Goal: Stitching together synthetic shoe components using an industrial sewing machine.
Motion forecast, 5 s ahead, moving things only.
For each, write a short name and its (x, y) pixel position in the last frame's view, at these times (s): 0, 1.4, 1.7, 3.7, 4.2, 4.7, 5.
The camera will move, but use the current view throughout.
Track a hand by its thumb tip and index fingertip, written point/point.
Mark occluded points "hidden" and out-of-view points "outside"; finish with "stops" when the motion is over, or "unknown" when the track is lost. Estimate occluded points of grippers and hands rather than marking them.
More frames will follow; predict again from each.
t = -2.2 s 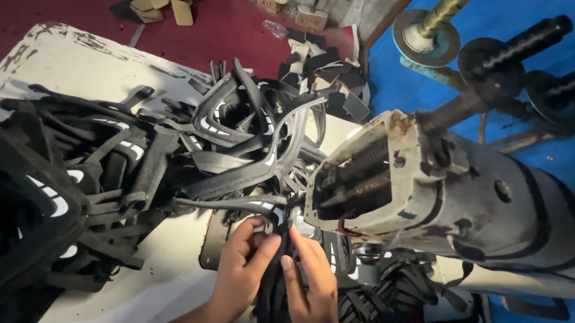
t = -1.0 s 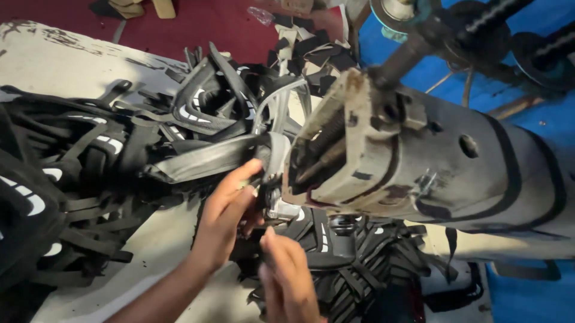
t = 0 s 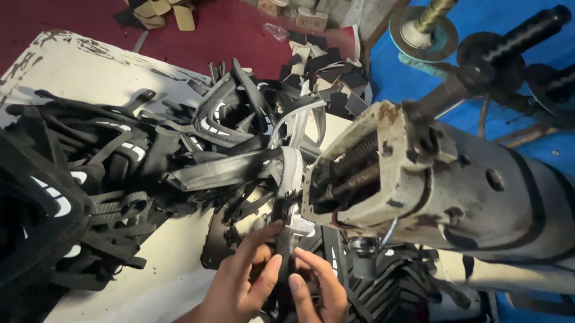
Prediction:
black V-shaped shoe strap with white marks: (282, 278) (273, 263) (273, 248) (277, 205) (274, 206) (265, 208) (272, 195)
left hand: (275, 267)/(278, 233) (259, 289)/(261, 250) (264, 263)/(270, 229) (271, 222)/(282, 203) (278, 220)/(285, 193) (272, 229)/(270, 211) (263, 269)/(263, 269)
right hand: (292, 281)/(299, 252) (282, 260)/(292, 222) (283, 260)/(290, 224) (463, 295)/(487, 292) (396, 314)/(401, 312) (278, 261)/(288, 229) (282, 261)/(288, 232)

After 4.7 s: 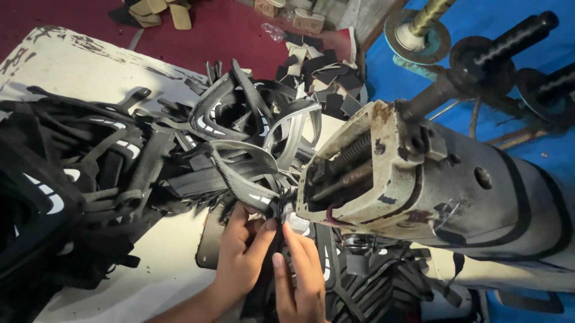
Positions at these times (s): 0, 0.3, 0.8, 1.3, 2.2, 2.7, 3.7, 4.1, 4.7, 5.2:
black V-shaped shoe strap with white marks: (265, 205) (271, 185) (271, 168) (266, 145) stops
black V-shaped shoe strap with white marks: hidden hidden hidden (314, 267) (274, 273) (275, 264) (269, 212) (273, 215) (276, 203) (273, 210)
left hand: (271, 224)/(269, 207) (263, 265)/(263, 264) (271, 236)/(271, 205) (284, 271)/(282, 265) (271, 244)/(273, 217) (264, 274)/(262, 240) (268, 229)/(275, 197) (275, 230)/(269, 209) (275, 220)/(278, 208) (267, 231)/(276, 211)
right hand: (278, 256)/(288, 224) (282, 256)/(288, 227) (287, 256)/(288, 229) (317, 259)/(332, 238) (283, 258)/(291, 229) (284, 253)/(292, 226) (299, 246)/(296, 223) (298, 250)/(297, 222) (475, 295)/(501, 300) (483, 299)/(504, 297)

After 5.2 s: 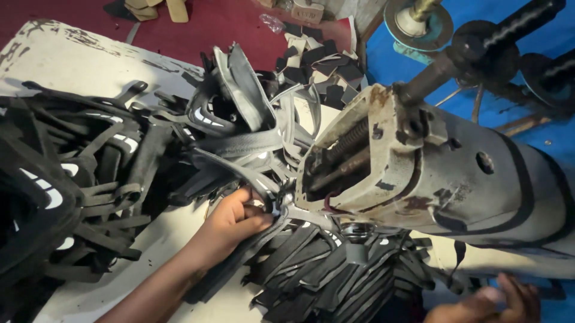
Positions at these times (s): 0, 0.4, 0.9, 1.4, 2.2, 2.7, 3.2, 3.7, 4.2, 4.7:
black V-shaped shoe strap with white marks: (271, 199) (271, 198) (264, 188) (244, 136) (245, 127) stops
black V-shaped shoe strap with white marks: hidden hidden hidden hidden (310, 292) (272, 276) (270, 274) (268, 265) (272, 227) (266, 208)
left hand: (266, 220)/(275, 200) (274, 221)/(270, 206) (263, 247)/(258, 237) (267, 225)/(267, 196) (262, 322)/(271, 308) (264, 258)/(266, 226) (270, 234)/(270, 210) (259, 272)/(260, 245) (262, 235)/(269, 202) (270, 225)/(269, 205)
right hand: (483, 283)/(505, 281) (286, 263)/(299, 229) (279, 249)/(284, 219) (278, 249)/(283, 220) (317, 278)/(318, 247) (286, 280)/(302, 246) (284, 247)/(288, 218) (284, 248)/(288, 219) (280, 249)/(285, 220) (289, 244)/(292, 216)

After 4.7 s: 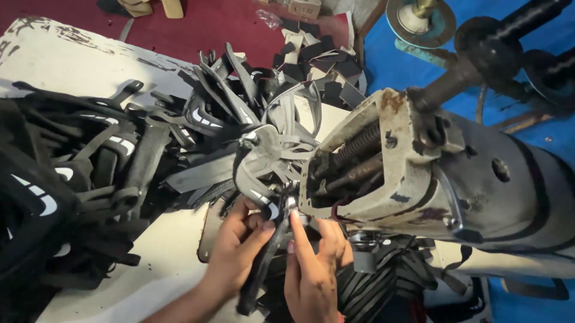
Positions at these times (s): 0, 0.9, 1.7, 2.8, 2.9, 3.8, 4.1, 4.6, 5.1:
black V-shaped shoe strap with white marks: (269, 209) (279, 195) (270, 206) (245, 145) (247, 142) (243, 138) stops
black V-shaped shoe strap with white marks: hidden hidden hidden hidden hidden (292, 296) (273, 284) (277, 287) (273, 273)
left hand: (273, 227)/(271, 206) (279, 210)/(270, 202) (278, 224)/(271, 204) (267, 228)/(266, 200) (266, 218)/(267, 192) outside/(271, 314) (263, 268)/(268, 240) (271, 246)/(271, 216) (260, 280)/(254, 247)
right hand: (293, 246)/(295, 218) (480, 293)/(507, 286) (299, 270)/(308, 239) (284, 253)/(287, 224) (277, 262)/(285, 231) (293, 314)/(313, 285) (278, 300)/(295, 260) (288, 252)/(290, 221) (285, 254)/(288, 226)

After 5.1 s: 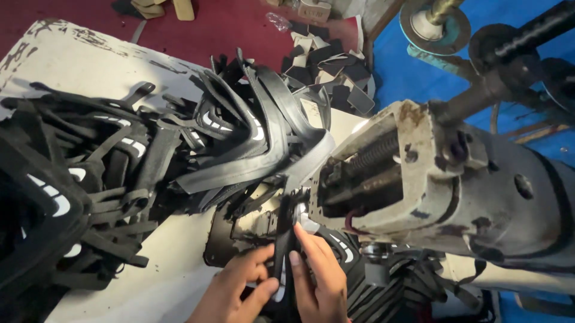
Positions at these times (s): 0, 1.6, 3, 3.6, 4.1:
black V-shaped shoe strap with white marks: (281, 274) (283, 200) (274, 183) (275, 158) (256, 155)
left hand: (268, 280)/(263, 247) (280, 220)/(286, 201) (272, 289)/(267, 264) (273, 210)/(281, 191) (347, 308)/(345, 284)

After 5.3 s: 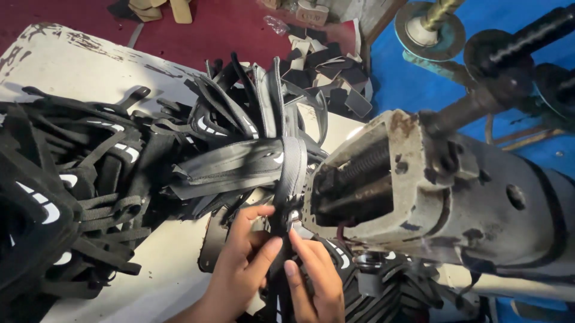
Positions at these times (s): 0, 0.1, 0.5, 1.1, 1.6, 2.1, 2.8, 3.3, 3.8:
black V-shaped shoe strap with white marks: (280, 287) (276, 289) (274, 267) (276, 212) (276, 209) (281, 204) (278, 208) (274, 202) (279, 157)
left hand: (276, 242)/(271, 213) (275, 240)/(269, 207) (262, 288)/(264, 249) (268, 225)/(279, 203) (281, 231)/(272, 222) (275, 226)/(274, 218) (277, 229)/(278, 213) (265, 269)/(261, 265) (269, 254)/(266, 220)
right hand: (290, 263)/(293, 231) (287, 264)/(291, 230) (285, 263)/(293, 229) (296, 255)/(296, 229) (327, 292)/(324, 262) (478, 301)/(503, 299) (301, 287)/(320, 252) (284, 267)/(291, 233) (291, 261)/(290, 234)

